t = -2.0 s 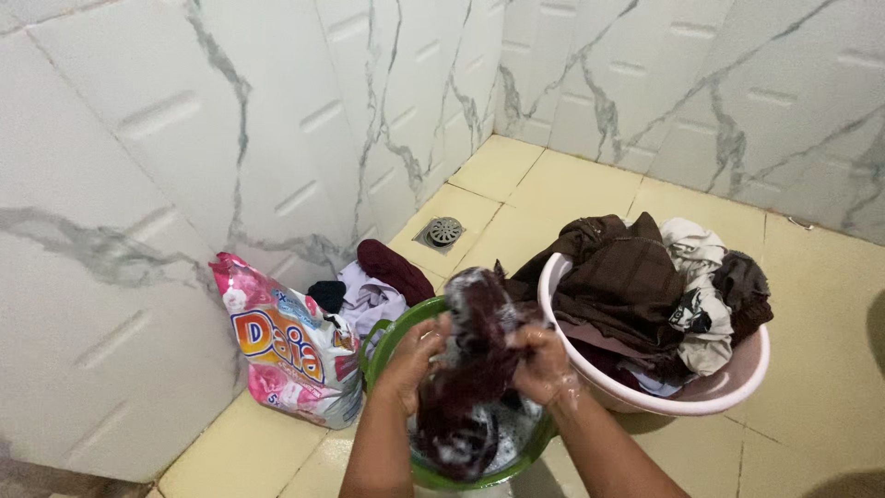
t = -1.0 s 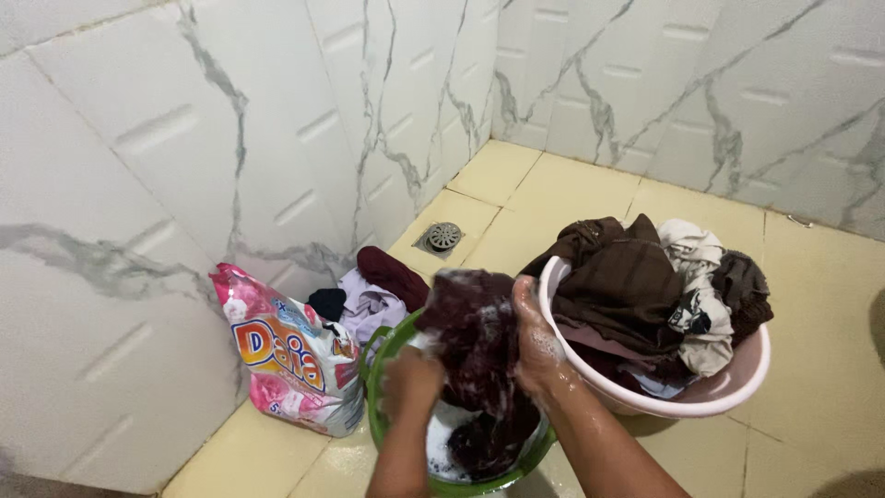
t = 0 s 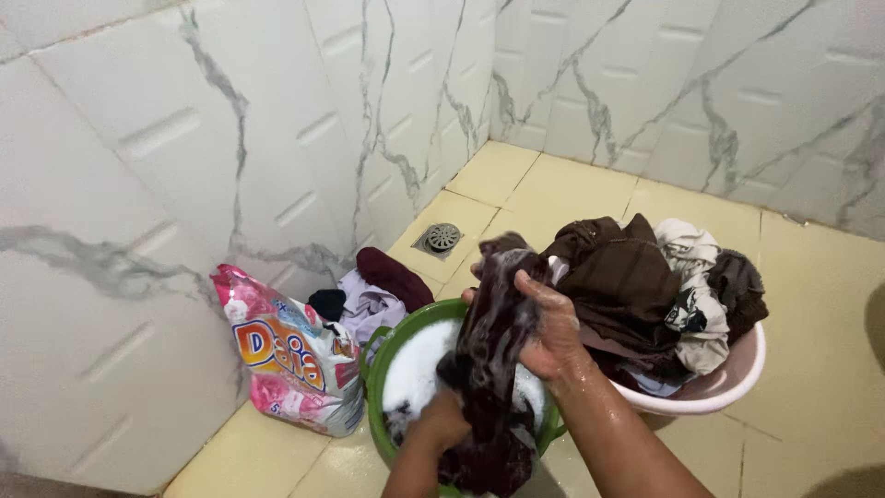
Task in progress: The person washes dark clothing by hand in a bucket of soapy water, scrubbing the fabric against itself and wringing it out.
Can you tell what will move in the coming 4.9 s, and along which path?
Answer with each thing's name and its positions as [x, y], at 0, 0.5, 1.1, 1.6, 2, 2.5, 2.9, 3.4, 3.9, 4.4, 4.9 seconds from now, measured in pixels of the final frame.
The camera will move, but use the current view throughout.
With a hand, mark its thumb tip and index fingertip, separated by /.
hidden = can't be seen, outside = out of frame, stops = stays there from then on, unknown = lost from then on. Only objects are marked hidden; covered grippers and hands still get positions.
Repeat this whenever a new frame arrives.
wet dark maroon garment: [488, 367] [472, 379] [488, 424] [492, 420] [456, 394] [455, 395] [498, 409] [491, 411] [485, 386] [484, 357] [479, 425]
left hand: [469, 423]/[467, 406] [448, 300]/[444, 287] [498, 300]/[495, 318] [508, 296]/[498, 325] [561, 304]/[554, 329] [557, 319]/[552, 341] [519, 276]/[512, 311] [493, 283]/[496, 316] [454, 257]/[455, 306] [446, 261]/[436, 283] [497, 301]/[494, 310]
right hand: [520, 274]/[488, 270] [492, 304]/[483, 307] [512, 292]/[482, 311] [505, 284]/[477, 305] [549, 264]/[518, 279] [547, 272]/[520, 286] [529, 259]/[505, 272] [505, 282]/[487, 297] [520, 274]/[515, 311] [524, 269]/[525, 268] [508, 310]/[454, 341]

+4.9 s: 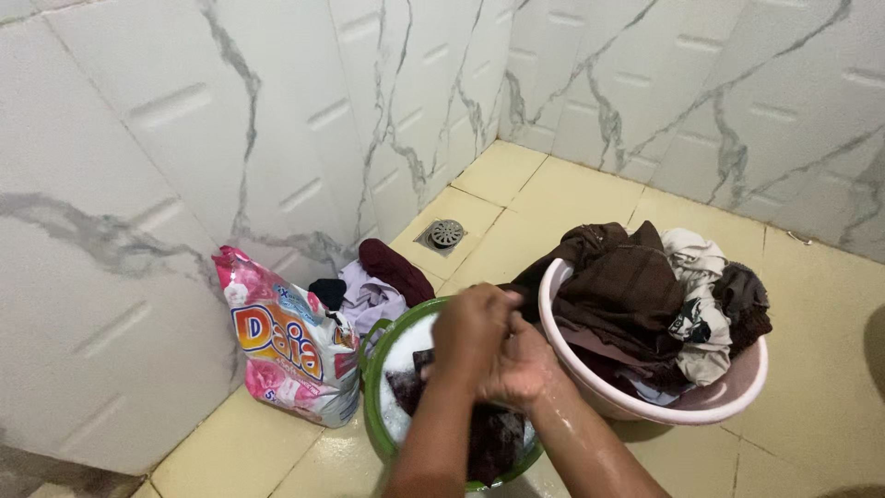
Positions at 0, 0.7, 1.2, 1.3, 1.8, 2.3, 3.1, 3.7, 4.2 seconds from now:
wet dark maroon garment: [487, 422] [499, 416] [494, 403] [451, 383] [503, 353] [485, 370] [490, 366] [486, 360] [507, 338]
left hand: [512, 298]/[507, 307] [521, 308]/[510, 333] [509, 296]/[501, 328] [548, 321]/[540, 348] [483, 286]/[473, 307] [603, 369]/[577, 365] [604, 380]/[586, 387] [573, 341]/[563, 348] [488, 285]/[482, 301]
right hand: [520, 308]/[463, 336] [543, 287]/[510, 310] [519, 287]/[493, 322] [529, 286]/[505, 320] [580, 243]/[533, 253] [577, 283]/[519, 309] [567, 303]/[530, 321] [549, 285]/[518, 303] [552, 242]/[517, 260]

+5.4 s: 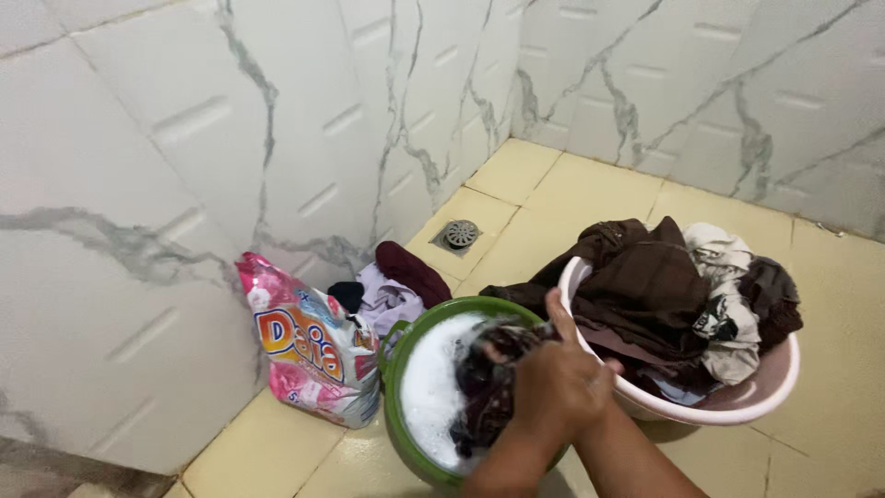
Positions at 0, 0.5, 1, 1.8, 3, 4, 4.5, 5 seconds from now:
wet dark maroon garment: [492, 376] [502, 372] [482, 364] [490, 380] [499, 367] [514, 384] [522, 398] [509, 382]
left hand: [603, 361]/[585, 362] [468, 324]/[477, 338] [548, 335]/[522, 358] [490, 308]/[467, 311] [506, 316]/[494, 283] [528, 295]/[502, 300] [545, 297]/[526, 303] [594, 314]/[571, 330]
right hand: [546, 317]/[521, 319] [536, 279]/[494, 304] [545, 301]/[516, 310] [523, 350]/[533, 364] [563, 332]/[527, 274] [526, 312]/[510, 315] [540, 310]/[524, 311] [551, 294]/[528, 313]

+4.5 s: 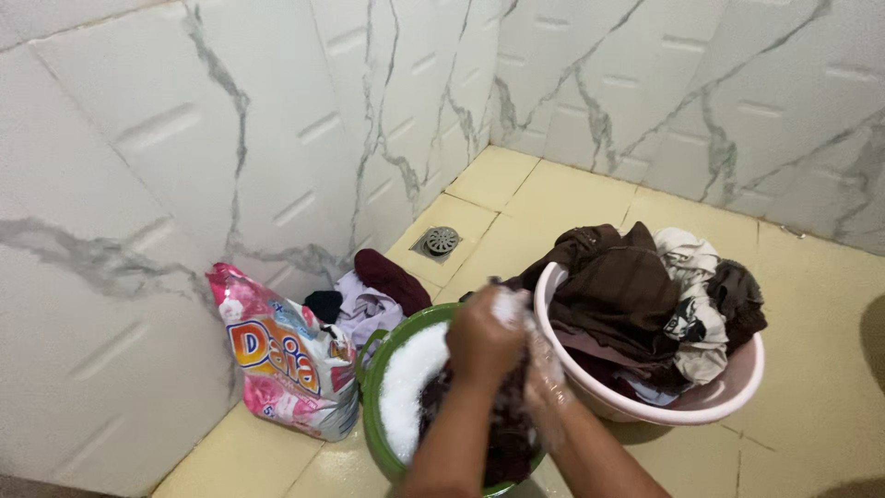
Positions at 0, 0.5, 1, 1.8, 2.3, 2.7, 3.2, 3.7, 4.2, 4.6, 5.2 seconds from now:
wet dark maroon garment: [503, 398] [491, 383] [490, 373] [499, 380] [479, 353] [503, 350] [493, 384] [479, 384] [495, 370] [512, 353] [507, 345]
left hand: [526, 298]/[507, 304] [573, 314]/[551, 330] [553, 323]/[543, 331] [469, 280]/[463, 288] [439, 258]/[412, 253] [549, 339]/[531, 304] [490, 297]/[478, 296] [443, 291]/[444, 314] [487, 341]/[490, 332] [549, 334]/[526, 319] [543, 324]/[527, 353]
right hand: [522, 311]/[507, 312] [533, 295]/[510, 314] [537, 279]/[512, 289] [515, 295]/[483, 308] [521, 315]/[497, 310] [551, 293]/[526, 297] [510, 305]/[487, 318] [502, 305]/[489, 320] [568, 271]/[519, 277] [556, 293]/[517, 294] [537, 298]/[512, 307]

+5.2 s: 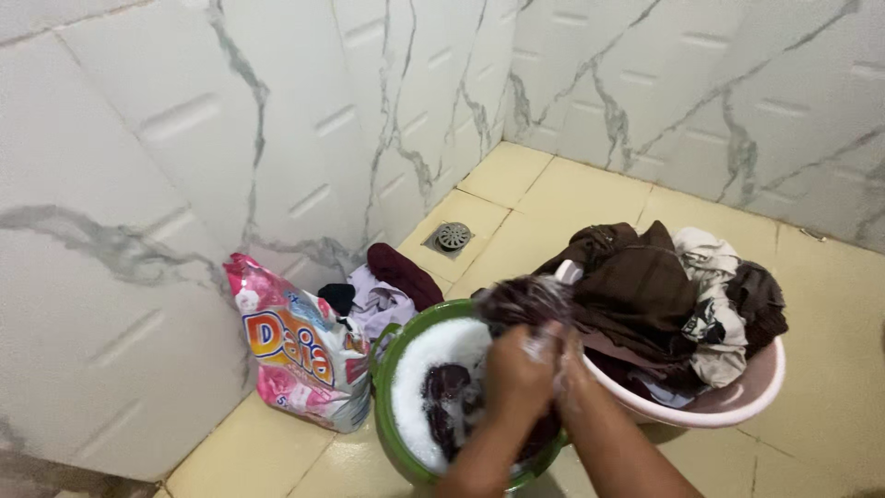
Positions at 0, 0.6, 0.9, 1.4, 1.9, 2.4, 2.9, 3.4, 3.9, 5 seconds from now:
wet dark maroon garment: [512, 346] [507, 369] [510, 355] [509, 374] [505, 358] [504, 343] [485, 373] [494, 380] [476, 352] [487, 402]
left hand: [549, 326]/[532, 354] [518, 309]/[498, 329] [608, 360]/[567, 369] [502, 282]/[488, 300] [484, 272]/[475, 294] [508, 322]/[485, 290] [471, 292]/[468, 320] [520, 327]/[515, 355] [450, 290]/[426, 262] [485, 305]/[484, 333]
right hand: [542, 300]/[516, 308] [517, 309]/[499, 316] [546, 312]/[525, 313] [515, 312]/[496, 325] [515, 307]/[497, 315] [530, 292]/[520, 289] [498, 310]/[471, 331] [516, 306]/[511, 320] [506, 311]/[494, 299] [491, 327]/[479, 348]

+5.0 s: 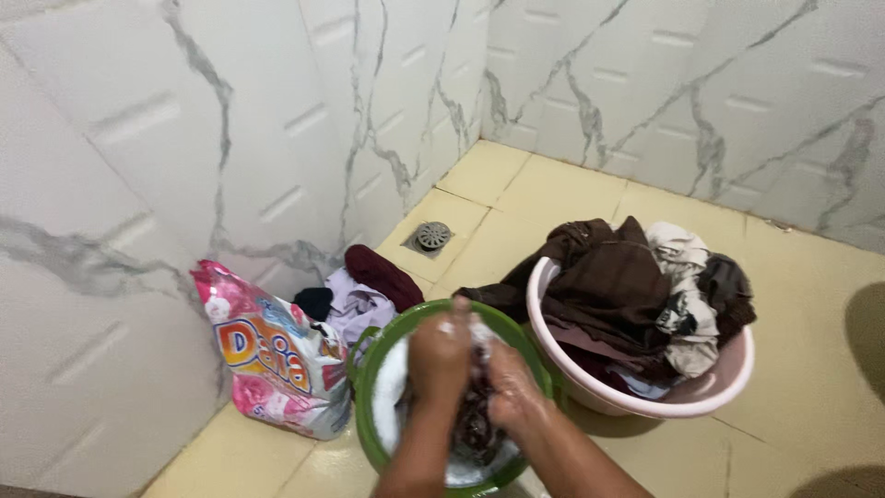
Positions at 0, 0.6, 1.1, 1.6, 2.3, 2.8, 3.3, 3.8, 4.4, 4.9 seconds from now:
wet dark maroon garment: [474, 401] [477, 411] [465, 403] [485, 411] [474, 343] [471, 371] [458, 235] [474, 324] [458, 372] [457, 383]
left hand: [468, 304]/[469, 332] [477, 311]/[471, 337] [453, 292]/[455, 327] [486, 309]/[482, 338] [446, 317]/[428, 319] [456, 323]/[448, 320] [447, 228]/[409, 210] [421, 326]/[430, 323] [463, 439]/[460, 381] [481, 444]/[462, 389]
right hand: [477, 326]/[465, 347] [486, 334]/[477, 347] [477, 336]/[460, 343] [490, 311]/[470, 320] [520, 305]/[490, 314] [483, 382]/[466, 351] [469, 348]/[470, 349] [488, 300]/[491, 284] [483, 433]/[476, 392] [478, 400]/[473, 380]

